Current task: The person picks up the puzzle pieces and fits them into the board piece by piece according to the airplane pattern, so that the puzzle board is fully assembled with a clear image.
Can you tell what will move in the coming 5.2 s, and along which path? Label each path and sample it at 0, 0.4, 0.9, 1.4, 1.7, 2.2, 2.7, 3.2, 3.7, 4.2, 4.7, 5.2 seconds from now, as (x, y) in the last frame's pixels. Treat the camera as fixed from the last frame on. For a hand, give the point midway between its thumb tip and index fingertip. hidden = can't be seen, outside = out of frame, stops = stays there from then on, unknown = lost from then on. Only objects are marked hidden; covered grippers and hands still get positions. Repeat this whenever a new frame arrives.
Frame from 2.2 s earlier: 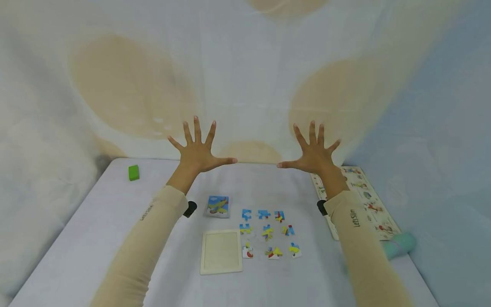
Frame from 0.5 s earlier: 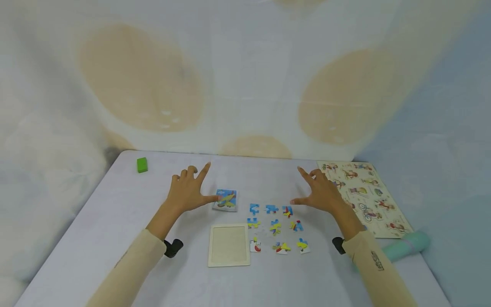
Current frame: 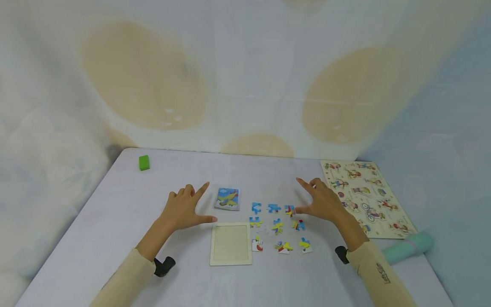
blue corner puzzle piece with cloud: (256, 207) (256, 207) (256, 207) (256, 207) (256, 207) (256, 207) (256, 207) (257, 207) (256, 209) (241, 223) (225, 231) (222, 232)
left hand: (213, 202) (213, 213) (219, 236) (217, 242) stops
right hand: (297, 195) (297, 200) (291, 208) (281, 210) (272, 209) (261, 206) (256, 208) (257, 209) (255, 211) (240, 225) (225, 233) (224, 239)

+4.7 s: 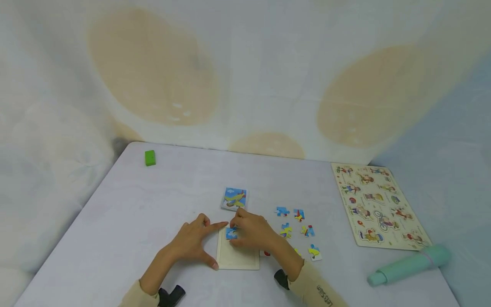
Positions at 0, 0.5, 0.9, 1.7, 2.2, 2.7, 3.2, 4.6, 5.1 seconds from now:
right hand: (232, 236) (231, 242) (229, 247) (229, 244) (262, 224) (286, 212) (287, 212) (288, 215) (284, 218)

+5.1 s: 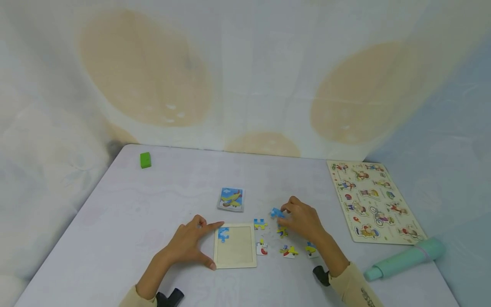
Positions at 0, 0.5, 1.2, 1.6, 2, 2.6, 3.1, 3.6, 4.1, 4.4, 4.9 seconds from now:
blue sky edge puzzle piece: (278, 213) (262, 223) (245, 229) (236, 232) stops
right hand: (281, 217) (267, 225) (248, 230) (241, 232) (238, 233) (235, 246) (236, 245) (258, 234) (281, 224) (289, 217) (296, 212)

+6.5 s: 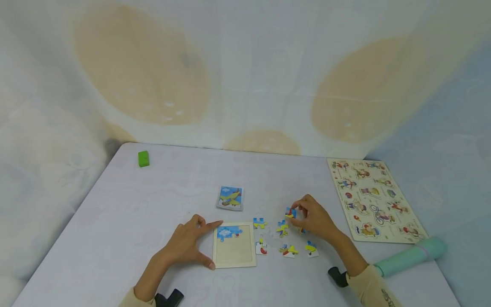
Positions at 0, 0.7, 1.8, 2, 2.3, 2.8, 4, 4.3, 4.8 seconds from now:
corner puzzle piece with red airplane tail: (292, 213) (277, 221) (248, 231) stops
right hand: (291, 216) (272, 225) (248, 234) (245, 233) (244, 234) (242, 242) (251, 230) (262, 224) (261, 225)

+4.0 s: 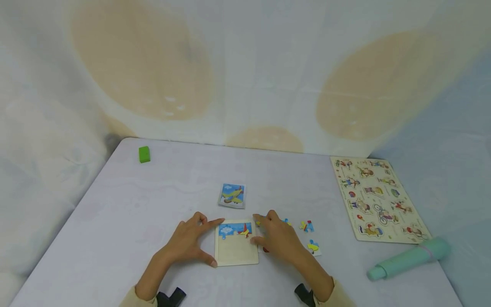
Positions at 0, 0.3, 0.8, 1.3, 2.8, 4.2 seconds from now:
blue and yellow edge puzzle piece: (261, 221) (261, 221) (262, 221) (262, 222) (227, 241) hidden
right hand: (254, 229) (264, 222) (264, 223) (266, 225) (229, 241) unknown

